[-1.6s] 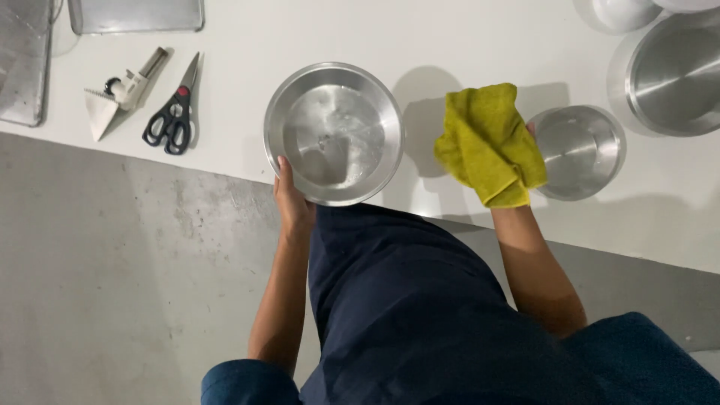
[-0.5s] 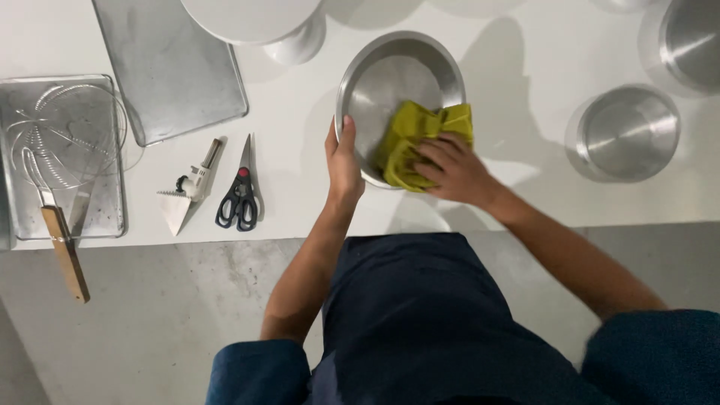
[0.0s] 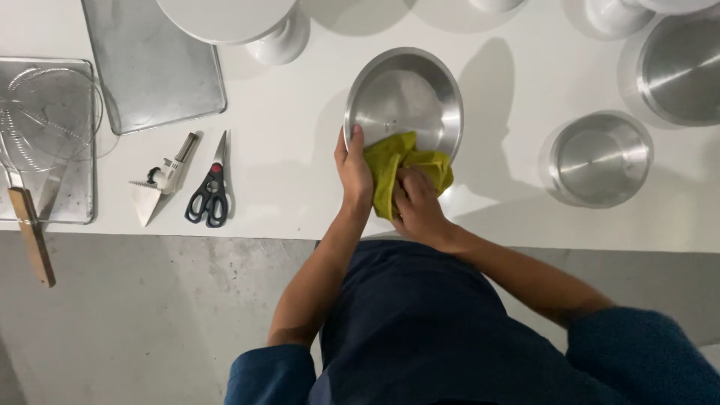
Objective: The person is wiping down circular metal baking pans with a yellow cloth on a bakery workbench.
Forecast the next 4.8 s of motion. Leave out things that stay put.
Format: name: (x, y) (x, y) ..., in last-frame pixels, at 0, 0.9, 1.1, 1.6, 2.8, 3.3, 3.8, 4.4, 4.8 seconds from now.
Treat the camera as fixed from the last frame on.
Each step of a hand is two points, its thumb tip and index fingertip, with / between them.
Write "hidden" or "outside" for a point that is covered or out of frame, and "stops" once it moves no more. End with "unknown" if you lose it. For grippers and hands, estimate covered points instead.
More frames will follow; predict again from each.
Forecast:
shallow round metal pan: (403, 113) (420, 98) (431, 120) (424, 86) (433, 99) (423, 97) (430, 96) (425, 122) (421, 107)
yellow cloth: (403, 169) (426, 154) (458, 157) (405, 149) (450, 149) (438, 152) (429, 156) (449, 163) (427, 160)
left hand: (356, 127)/(366, 119) (371, 121)/(377, 118) (374, 120)/(382, 105) (375, 103)/(382, 94) (372, 94)/(369, 82) (365, 109)/(365, 104) (380, 124)/(378, 119) (379, 88)/(378, 90) (374, 123)/(371, 112)
right hand: (393, 206)/(391, 180) (427, 172)/(428, 168) (463, 169)/(457, 172) (398, 165)/(403, 150) (452, 165)/(446, 163) (436, 172)/(440, 171) (425, 174)/(429, 171) (446, 183)/(444, 181) (427, 179)/(428, 176)

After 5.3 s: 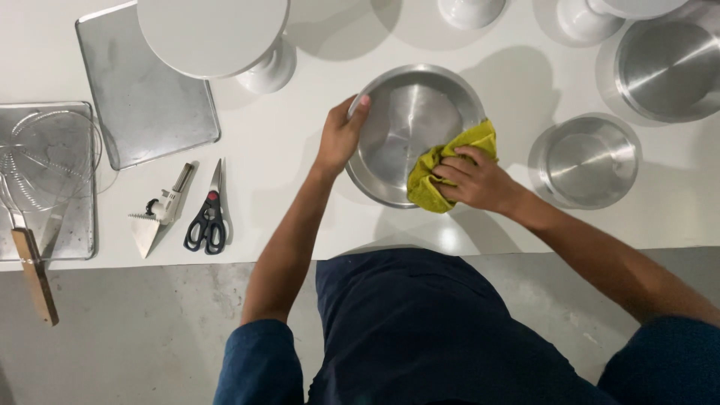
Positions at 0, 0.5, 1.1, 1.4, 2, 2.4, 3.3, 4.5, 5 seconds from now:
shallow round metal pan: (414, 135) (420, 127) (424, 111) (423, 126) (419, 132) (413, 138) (414, 124) stops
yellow cloth: (448, 166) (426, 176) (427, 173) (450, 165) (434, 179) (439, 178) (426, 171) (448, 164) (419, 175)
left hand: (366, 97)/(375, 99) (363, 136)/(371, 128) (368, 145)/(381, 147) (343, 120)/(370, 115) (350, 152)/(365, 140) (342, 120)/(369, 128) (353, 136)/(374, 145) (347, 98)/(377, 97) (349, 144)/(372, 126)
right hand: (447, 187)/(442, 188) (426, 193)/(425, 188) (426, 191)/(427, 188) (448, 186)/(446, 186) (434, 197)/(433, 196) (437, 193)/(434, 192) (424, 188)/(420, 182) (447, 183)/(447, 184) (419, 195)/(418, 190)

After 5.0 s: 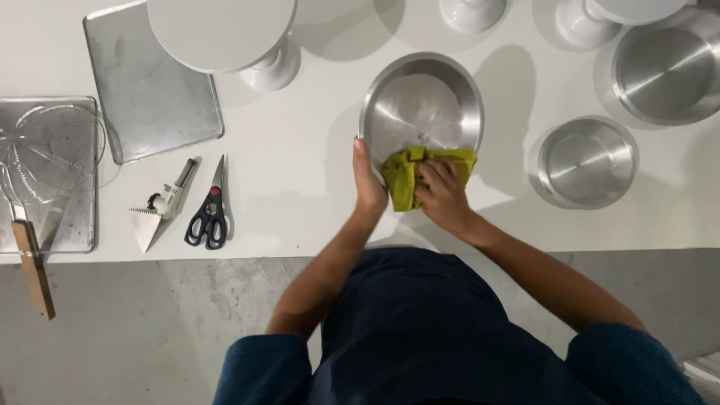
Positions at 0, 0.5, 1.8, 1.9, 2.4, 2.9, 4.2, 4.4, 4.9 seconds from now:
shallow round metal pan: (422, 119) (425, 137) (405, 135) (402, 134) (415, 132) (391, 134) (395, 144) (410, 145) (407, 157)
yellow cloth: (423, 174) (421, 182) (411, 123) (427, 119) (411, 170) (412, 131) (422, 179) (406, 184) (436, 151)
left hand: (355, 141)/(377, 124) (380, 138)/(380, 119) (356, 144)/(360, 124) (358, 143)/(360, 122) (367, 138)/(371, 124) (358, 132)/(352, 112) (354, 136)/(355, 128) (359, 132)/(366, 128) (370, 150)/(368, 135)
right hand: (423, 194)/(422, 189) (397, 222)/(397, 178) (389, 138)/(386, 104) (406, 127)/(412, 93) (394, 196)/(387, 177) (421, 117)/(415, 104) (426, 195)/(414, 186) (397, 186)/(386, 171) (437, 143)/(431, 129)

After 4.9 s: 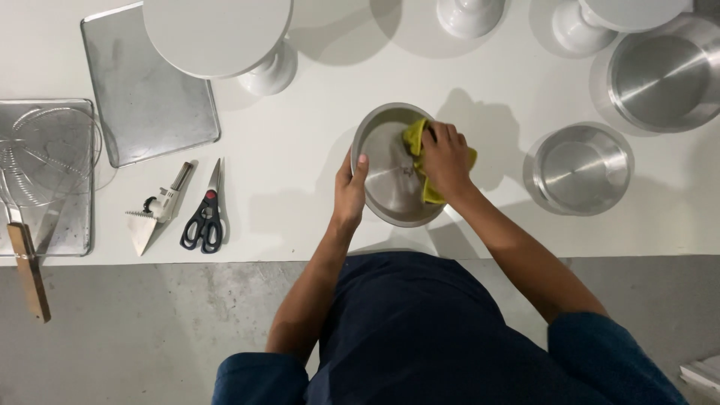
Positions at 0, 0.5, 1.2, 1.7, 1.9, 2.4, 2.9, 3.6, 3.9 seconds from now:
shallow round metal pan: (402, 164) (416, 168) (426, 178) (421, 182) (433, 180) (422, 173) (424, 185) (416, 184) (400, 188)
yellow cloth: (431, 158) (418, 173) (446, 131) (444, 135) (453, 142) (444, 122) (420, 135) stops
left hand: (364, 157)/(362, 142) (393, 155)/(388, 133) (413, 199)/(393, 153) (408, 176)/(406, 147) (420, 191)/(407, 156) (402, 174)/(396, 150) (417, 160)/(406, 143) (399, 182)/(390, 159) (384, 179)/(384, 164)
right hand: (431, 150)/(425, 135) (424, 146)/(419, 146) (453, 100)/(450, 101) (447, 115)/(447, 111) (471, 112)/(466, 109) (446, 102)/(447, 98) (420, 122)/(429, 113) (423, 119)/(431, 112) (412, 124)/(423, 113)

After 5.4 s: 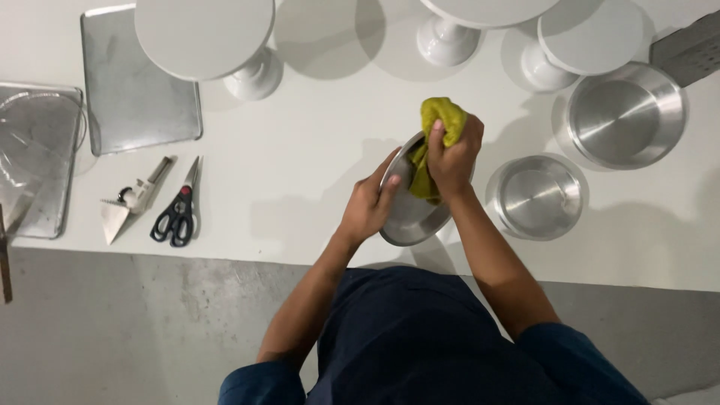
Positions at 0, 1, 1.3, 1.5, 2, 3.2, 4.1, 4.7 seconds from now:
shallow round metal pan: (421, 189) (379, 134) (378, 144) (379, 145) (353, 155) (370, 156) (365, 177) (365, 164)
yellow cloth: (435, 141) (398, 170) (406, 199) (420, 206) (437, 161) (397, 141) (373, 143) (388, 124)
left hand: (399, 175)/(398, 146) (379, 168)/(363, 132) (359, 163)/(374, 134) (287, 145)/(278, 139) (302, 139)/(324, 170) (344, 163)/(351, 182) (345, 157)/(350, 176) (350, 156)/(356, 170)
right hand: (433, 124)/(438, 114) (406, 158)/(389, 140) (418, 161)/(421, 147) (443, 154)/(433, 142) (474, 162)/(455, 141) (408, 111)/(410, 102) (363, 148)/(372, 149) (363, 144)/(372, 152)

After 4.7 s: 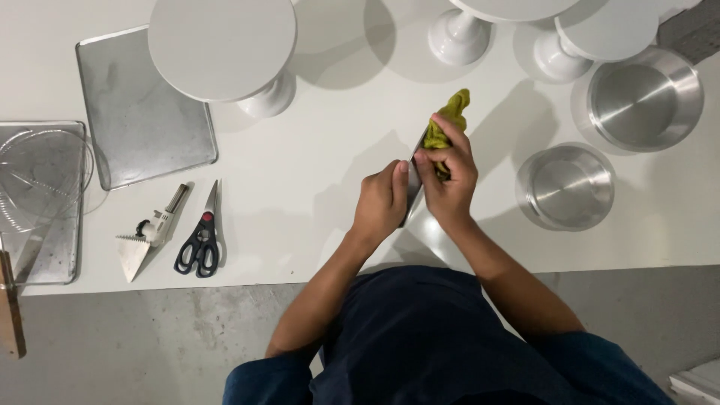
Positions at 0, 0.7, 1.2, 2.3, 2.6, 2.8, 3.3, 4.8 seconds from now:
shallow round metal pan: (420, 171) (423, 177) (434, 172) (436, 163) (432, 167) (436, 174) (436, 173) (427, 170)
yellow cloth: (446, 128) (443, 161) (470, 152) (463, 158) (457, 171) (471, 158) (461, 166) (446, 171)
left hand: (406, 164)/(408, 179) (407, 167)/(409, 182) (406, 188)/(409, 200) (414, 177)/(414, 183) (412, 186)/(414, 190) (404, 203)/(410, 206) (426, 159)/(424, 167) (419, 169)/(418, 179)
right hand: (421, 151)/(429, 158) (426, 178)/(430, 161) (464, 108)/(469, 110) (466, 122)/(461, 98) (436, 150)/(444, 108) (468, 115)/(453, 104) (442, 140)/(449, 135) (421, 150)/(433, 115)

